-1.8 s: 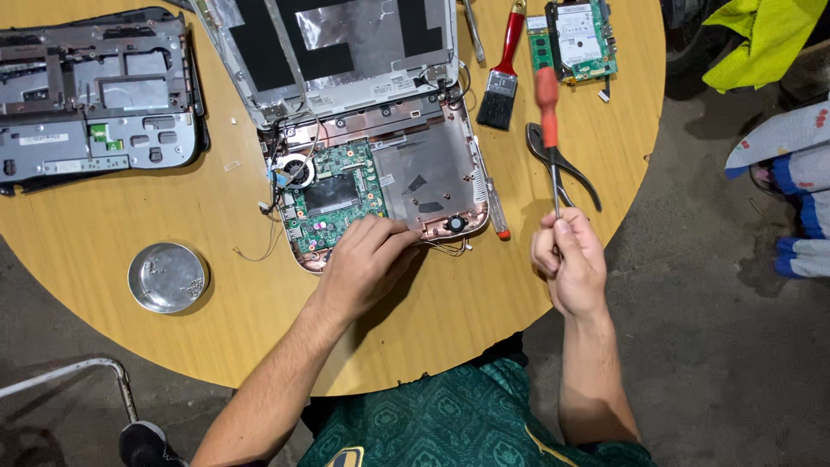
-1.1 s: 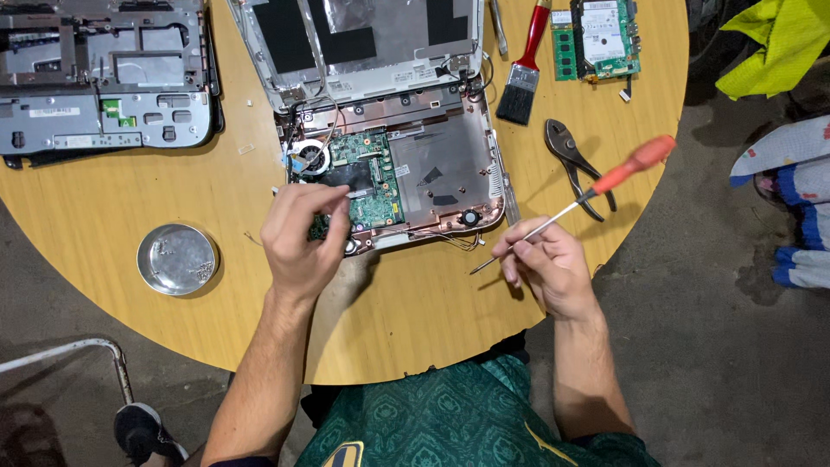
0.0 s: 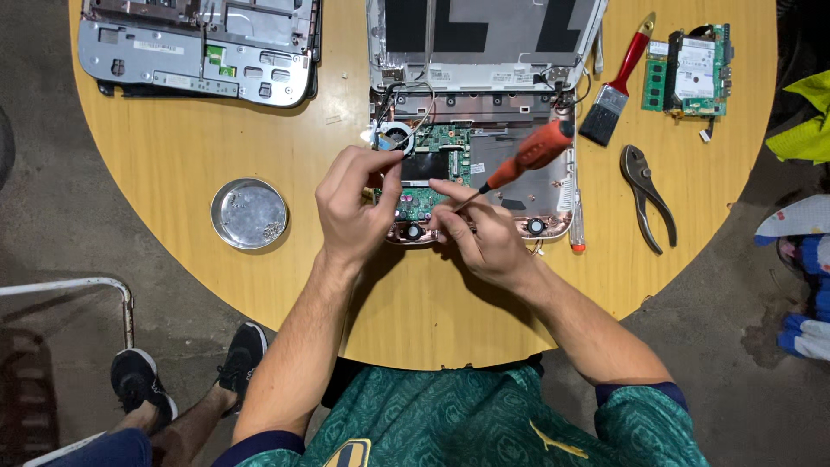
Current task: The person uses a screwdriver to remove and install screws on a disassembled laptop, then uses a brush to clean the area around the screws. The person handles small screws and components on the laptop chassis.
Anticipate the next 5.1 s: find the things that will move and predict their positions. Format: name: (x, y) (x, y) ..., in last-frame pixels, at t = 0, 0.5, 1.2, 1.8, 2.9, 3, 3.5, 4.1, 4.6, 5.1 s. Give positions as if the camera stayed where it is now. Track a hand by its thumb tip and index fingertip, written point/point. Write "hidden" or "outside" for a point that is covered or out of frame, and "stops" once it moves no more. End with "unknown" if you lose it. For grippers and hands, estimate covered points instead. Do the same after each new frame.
orange-handled screwdriver: (490, 185) (478, 190) (461, 216) (447, 223) (456, 220) (448, 214) (449, 230) (444, 222) (456, 229) (457, 207)
left hand: (397, 162)/(402, 154) (401, 163)/(405, 156) (449, 227)/(448, 167) (461, 236)/(462, 216) (473, 225)/(465, 222) (477, 217)/(444, 217) (451, 242)/(445, 241) (460, 233)/(431, 235) (461, 246)/(449, 235) (451, 225)/(461, 215)
right hand: (442, 212)/(433, 183) (435, 216)/(424, 194) (419, 229)/(411, 211) (420, 245)/(422, 242) (435, 233)/(439, 234) (435, 230)/(448, 230) (446, 231)/(443, 243) (439, 233)/(432, 237) (432, 238)/(441, 235) (443, 228)/(439, 235)

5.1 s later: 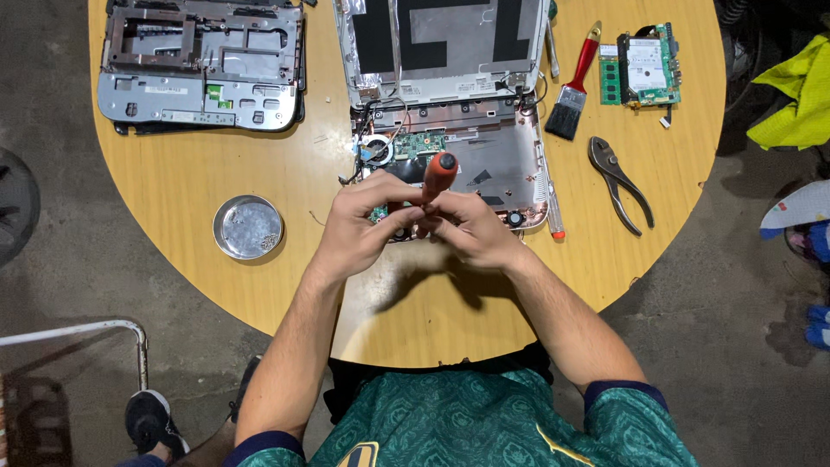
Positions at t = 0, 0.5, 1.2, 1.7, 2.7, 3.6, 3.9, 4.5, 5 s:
orange-handled screwdriver: (429, 195) (473, 161) (545, 129) (542, 130) stops
left hand: (423, 207)/(430, 197) (405, 199)/(402, 184) (437, 223)/(431, 211) (430, 215)/(430, 209) (426, 223)/(419, 214) (391, 230)/(388, 230) (396, 229)/(390, 227) stops
right hand: (421, 217)/(419, 225) (435, 205)/(418, 199) (487, 175)/(484, 168) (485, 177)/(482, 170) (484, 172)/(480, 169) (488, 171)/(485, 168) (486, 174)/(482, 171) stops

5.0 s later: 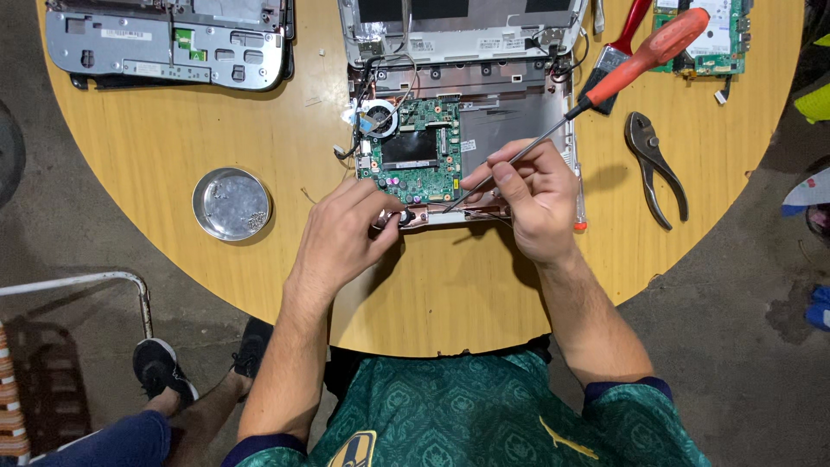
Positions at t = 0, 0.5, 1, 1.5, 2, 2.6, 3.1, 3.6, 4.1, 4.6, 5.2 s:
orange-handled screwdriver: (580, 106) (574, 108) (564, 108) (565, 109) (448, 169) (434, 177) (393, 215) (408, 216) (397, 232) (390, 230) (403, 215)
opened laptop chassis with motherboard and lid: (460, 77) (460, 76) (459, 74) (457, 74) (449, 78) (446, 79) (454, 86) (455, 90) (455, 96) (458, 98) (458, 90)
left hand: (397, 216)/(396, 212) (394, 215)/(398, 209) (399, 222)/(401, 212) (395, 212)/(400, 199) (354, 212)/(360, 207) (360, 213)/(365, 209) (384, 229)/(391, 220) (405, 224)/(391, 224) (397, 222)/(383, 239) (396, 241)/(385, 239) (398, 227)/(403, 206)
right hand: (500, 166)/(496, 161) (494, 167)/(491, 162) (486, 165)/(483, 160) (486, 167)/(483, 162) (394, 199)/(390, 192) (390, 207)/(385, 200) (400, 227)/(401, 226) (394, 219)/(401, 220) (389, 231)/(401, 240) (383, 236)/(379, 236) (398, 224)/(398, 224)

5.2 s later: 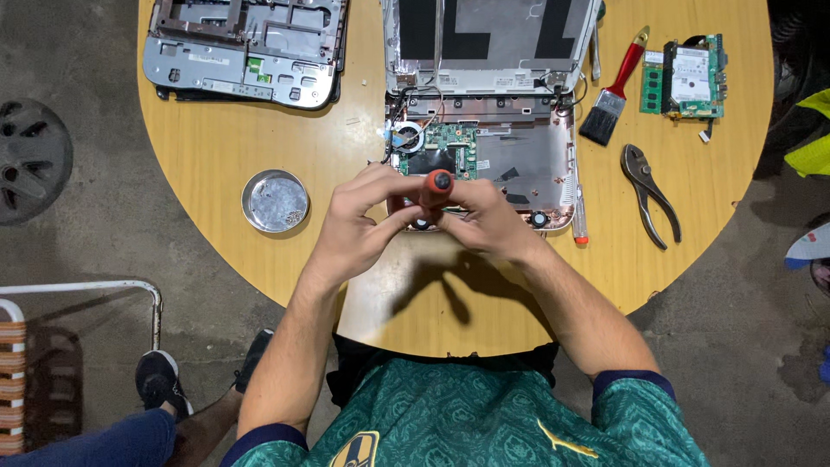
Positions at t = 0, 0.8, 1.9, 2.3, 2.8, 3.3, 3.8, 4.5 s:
orange-handled screwdriver: (431, 202) (418, 192) (523, 122) (520, 126) (517, 130) (529, 125) (534, 122) (554, 117)
left hand: (428, 207)/(434, 189) (429, 202)/(420, 188) (422, 217)/(421, 207) (419, 214)/(419, 205) (418, 212)/(418, 207) (416, 220)/(415, 218) (415, 221)/(416, 216) (409, 226)/(410, 223)
right hand: (424, 214)/(424, 214) (422, 208)/(411, 207) (473, 165)/(470, 159) (470, 168)/(469, 160) (467, 171)/(465, 164) (478, 160)/(476, 154) (481, 158)/(479, 150) (496, 155)/(495, 145)

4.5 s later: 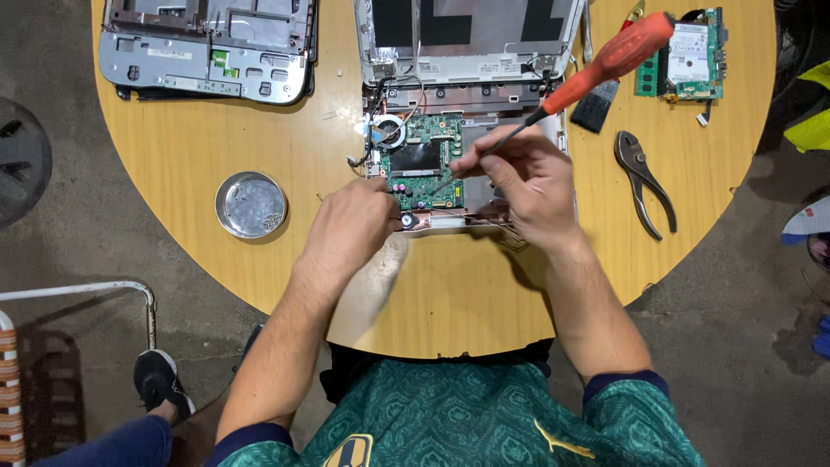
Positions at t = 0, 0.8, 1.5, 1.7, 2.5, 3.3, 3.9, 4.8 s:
orange-handled screwdriver: (538, 114) (677, 203) (626, 205) (607, 209) (598, 205) stops
red-handled paintbrush: (607, 80) (607, 80) (607, 80) (607, 80) (609, 68) (518, 217) (489, 237) (476, 248)
small round laptop speaker: (407, 221) (408, 208) (434, 203) stops
left hand: (393, 226)/(395, 222) (396, 208)/(388, 207) (421, 202)/(416, 212) stops
right hand: (478, 155)/(476, 144) (627, 242)/(628, 231) (611, 255)/(616, 240) (602, 255)/(617, 234) (599, 58)/(641, 43) (516, 214)/(512, 207) (479, 233)/(474, 222) (469, 258)/(463, 248)

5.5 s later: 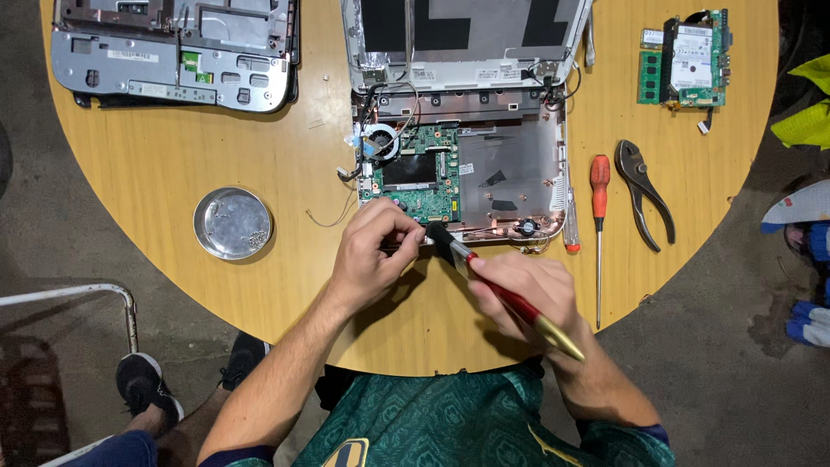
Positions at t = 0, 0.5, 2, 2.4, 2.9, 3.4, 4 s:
red-handled paintbrush: (482, 270) (499, 271) (617, 128) stops
small round laptop speaker: (436, 230) (435, 229) (425, 237) (427, 240) (418, 235) (407, 235) (402, 238)
left hand: (422, 228)/(417, 236) (422, 228)/(418, 234) (415, 242)/(417, 238) (412, 248)/(416, 244) (406, 241)/(407, 243) (392, 238)/(396, 238) (386, 242)/(392, 242)
right hand: (473, 285)/(466, 268) (495, 282)/(494, 272) (437, 243)/(435, 238) (437, 248)/(438, 241) (428, 236)/(429, 229) (425, 234)/(422, 232) (422, 238)/(423, 235)

